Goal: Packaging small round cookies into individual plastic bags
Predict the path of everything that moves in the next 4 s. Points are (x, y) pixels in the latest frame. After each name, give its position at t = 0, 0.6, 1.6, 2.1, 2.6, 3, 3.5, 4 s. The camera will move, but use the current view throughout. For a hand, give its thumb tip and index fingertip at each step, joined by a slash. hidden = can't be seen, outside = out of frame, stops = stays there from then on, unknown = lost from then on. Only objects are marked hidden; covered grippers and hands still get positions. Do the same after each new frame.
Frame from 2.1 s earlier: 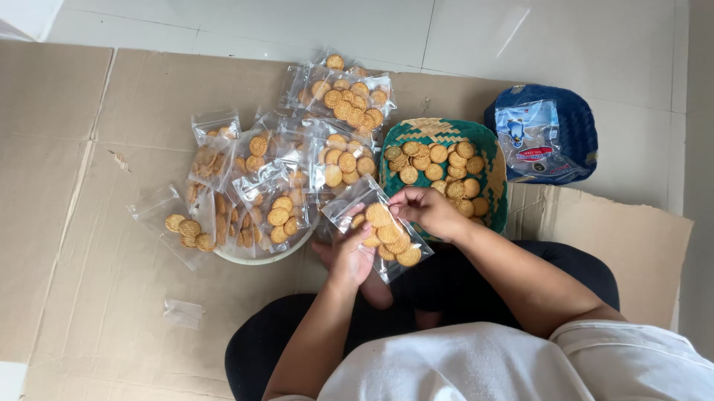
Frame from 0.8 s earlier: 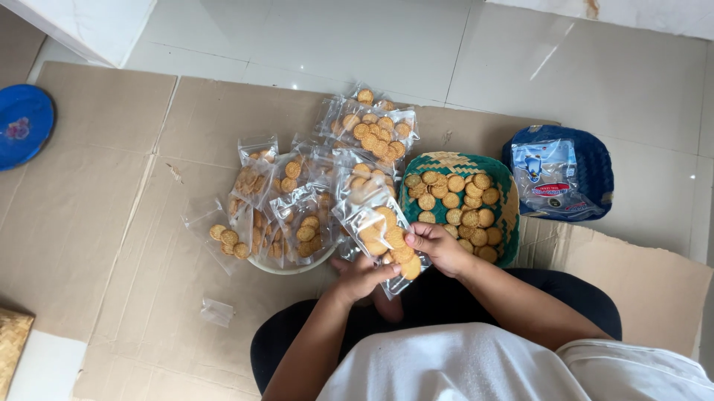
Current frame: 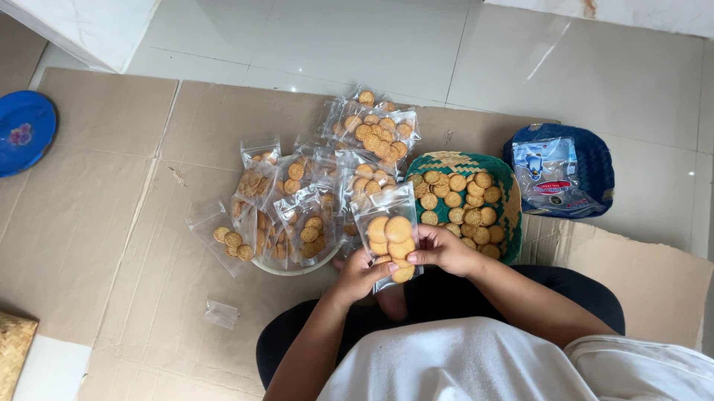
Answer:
clear zip bag of cookies: (388, 236) (393, 251) (406, 257) (412, 267) (413, 271) (416, 271) (413, 267) (415, 260)
left hand: (396, 264)/(398, 248) (395, 264)/(385, 235) (407, 260)/(405, 236) (402, 245)/(404, 241) (401, 241)/(402, 237) (402, 245)/(403, 238) (392, 244)/(395, 238) (395, 244)/(396, 237)
right hand: (405, 258)/(404, 245) (403, 257)/(403, 252) (406, 238)/(405, 239) (408, 241)/(410, 243) (403, 238)/(406, 235) (403, 231)/(410, 237) (411, 233)/(416, 236) (408, 233)/(413, 230)

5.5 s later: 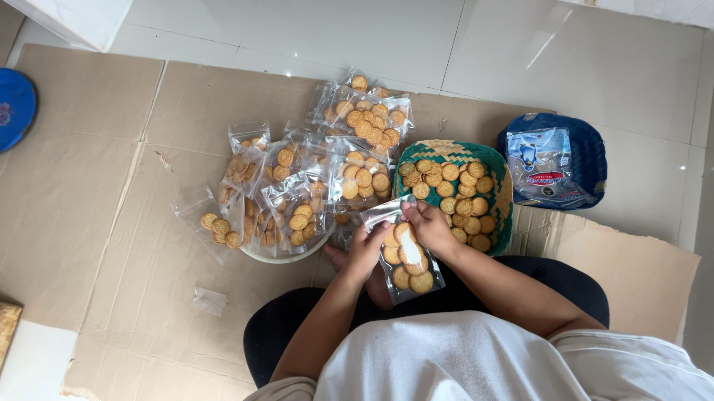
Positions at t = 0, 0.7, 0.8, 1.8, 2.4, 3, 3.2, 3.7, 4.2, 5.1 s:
clear zip bag of cookies: (403, 251) (409, 247) (409, 247) (392, 260) (378, 241) (354, 233) (323, 231) (301, 240) stops
clear zip bag of cookies: (296, 213) (296, 213) (296, 213) (296, 213) (296, 213) (254, 233) (267, 263) (351, 256) (384, 244) (404, 258)
left hand: (388, 222)/(389, 216) (392, 209)/(399, 215) (395, 210)/(401, 213) (369, 246)/(370, 244) (287, 229)/(281, 223) (252, 254)/(246, 248) (260, 280)/(253, 275) (338, 268)/(320, 244) (369, 255)/(361, 233) (396, 246)/(394, 215)
right hand: (400, 204)/(401, 220) (410, 196)/(404, 215) (410, 197)/(405, 214) (387, 231)/(390, 233) (399, 216)/(397, 225) (384, 215)/(382, 224) (349, 215)/(347, 223) (361, 184)/(345, 199) (400, 226)/(397, 202) (402, 231)/(398, 210)

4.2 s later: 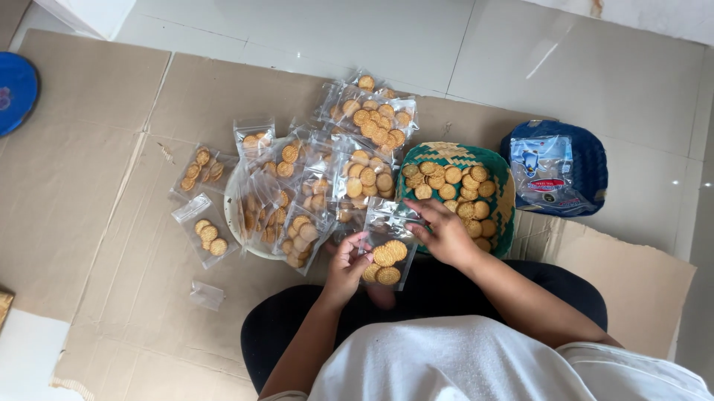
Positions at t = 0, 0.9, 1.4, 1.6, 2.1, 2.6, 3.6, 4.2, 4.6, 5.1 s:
clear zip bag of cookies: (388, 245) (408, 259) (413, 258) (410, 260) (418, 288) (419, 273) (404, 245) (400, 252) stops
small round cookie: hidden hidden hidden hidden hidden hidden hidden (423, 195) (423, 208) (433, 214)
left hand: (371, 256)/(364, 233) (400, 247)/(398, 216) (399, 234)/(406, 209) (399, 237)/(409, 215) (417, 309)/(430, 292) (413, 270)/(423, 258) (410, 270)/(407, 231) (404, 275)/(403, 237) stops
right hand: (404, 227)/(403, 203) (407, 233)/(403, 212) (420, 219)/(419, 212) (420, 225)/(423, 224) (425, 291)/(419, 284) (433, 270)/(433, 264) (446, 226)/(443, 212) (432, 200)/(432, 191) (429, 210)/(428, 198) (437, 212)/(435, 209)

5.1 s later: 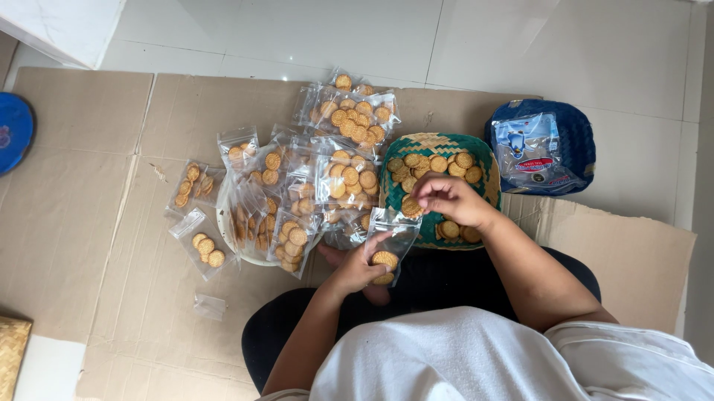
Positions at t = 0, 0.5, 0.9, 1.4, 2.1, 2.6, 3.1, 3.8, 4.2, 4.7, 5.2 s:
clear zip bag of cookies: (387, 247) (383, 240) (385, 250) (383, 254) (394, 264) (388, 262) (389, 260) (396, 247) (397, 249) (397, 264) (380, 254)
small round cookie: (412, 206) (410, 206) (406, 206) (411, 218) (414, 243) (423, 192) (406, 227) (411, 240) (399, 239) (394, 260) (376, 252)
left hand: (389, 272)/(392, 232) (388, 258)/(382, 220) (342, 221)/(408, 219) (354, 226)/(400, 214) (380, 232)/(416, 240) (381, 245)/(408, 233) (375, 239)/(409, 232) (394, 266)/(395, 243) (400, 268)/(396, 247) (408, 271)/(403, 257) (387, 259)/(385, 251)
right hand: (415, 204)/(413, 201) (401, 209)/(410, 207) (399, 212)/(407, 206) (404, 227)/(408, 218) (409, 259)/(411, 249) (421, 200)/(413, 193) (401, 222)/(408, 216) (415, 241)/(408, 233) (418, 245)/(408, 234) (412, 257)/(399, 254) (383, 244)/(363, 231)

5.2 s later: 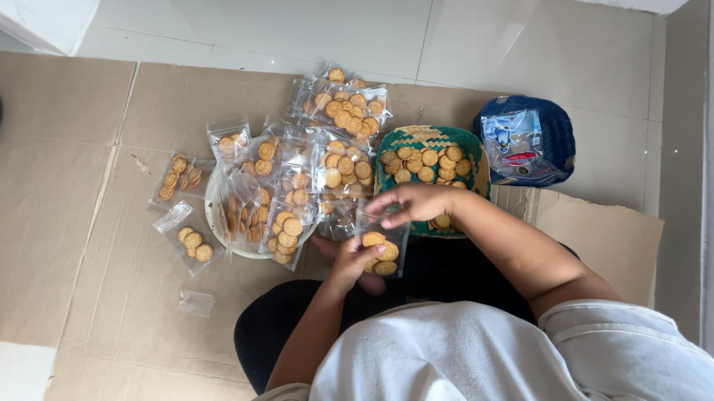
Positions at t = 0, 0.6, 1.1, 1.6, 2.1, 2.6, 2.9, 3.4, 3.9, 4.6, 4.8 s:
clear zip bag of cookies: (380, 239) (366, 233) (365, 234) (376, 241) (379, 245) (382, 247) (385, 248) (386, 249) (372, 236) (355, 240) (360, 244)
small round cookie: (374, 239) (357, 234) (358, 234) (367, 241) (370, 245) (376, 247) (377, 247) (378, 246) hidden hidden hidden
small round cookie: hidden hidden (415, 200) (399, 184) (394, 215) (396, 238) (399, 245) (398, 245) (381, 229) (360, 230) (367, 235)
left hand: (386, 246)/(383, 238) (369, 240)/(364, 221) (371, 241)/(366, 223) (380, 252)/(376, 230) (384, 257)/(381, 238) (391, 260)/(387, 248) (392, 259)/(387, 247) (395, 258)/(391, 244) (377, 238)/(372, 222) (352, 237)/(345, 224) (363, 244)/(353, 224)
right hand: (385, 227)/(365, 215) (421, 214)/(425, 196) (427, 212)/(423, 209) (403, 187)/(407, 172) (393, 214)/(391, 208) (400, 240)/(385, 232) (402, 244)/(392, 239) (400, 238)/(393, 232) (396, 203)/(385, 190) (425, 208)/(417, 202) (418, 205)/(414, 200)

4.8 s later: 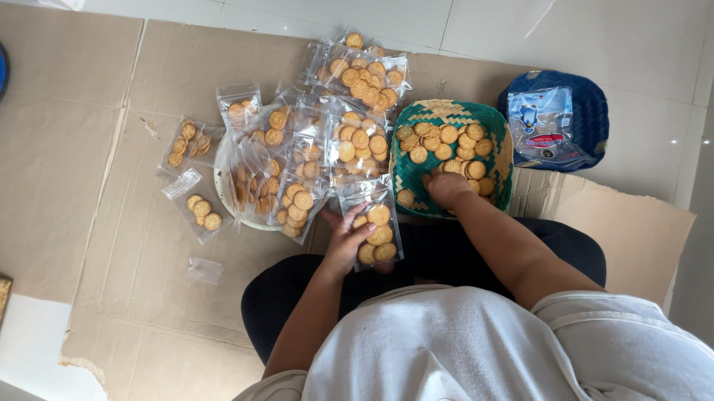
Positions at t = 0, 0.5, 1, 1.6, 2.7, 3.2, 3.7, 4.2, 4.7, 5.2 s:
clear zip bag of cookies: (371, 224) (383, 234) (386, 235) (398, 243) (395, 239) (397, 237) (385, 196) (398, 216) (401, 225) (405, 227)
small round cookie: (378, 215) (391, 228) (396, 230) (407, 246) hidden hidden hidden hidden hidden hidden
small round cookie: hidden (404, 176) (387, 217) (406, 232) (393, 222) (389, 226) hidden hidden hidden hidden
left hand: (374, 224)/(364, 203) (389, 240)/(384, 208) (395, 240)/(393, 217) (407, 257)/(407, 239) (403, 235)/(402, 220) (403, 231)/(404, 216) (374, 179)/(376, 174) (394, 190)/(398, 193) (392, 192)/(399, 196) (391, 196)/(396, 195)
right hand: (432, 186)/(428, 181) (411, 179)/(412, 165) (399, 212)/(389, 202) (419, 226)/(407, 218) (402, 213)/(400, 213) (407, 225)/(395, 217) (398, 192)/(398, 180) (399, 193)/(402, 184) (406, 193)/(411, 188) (409, 200)/(406, 193)

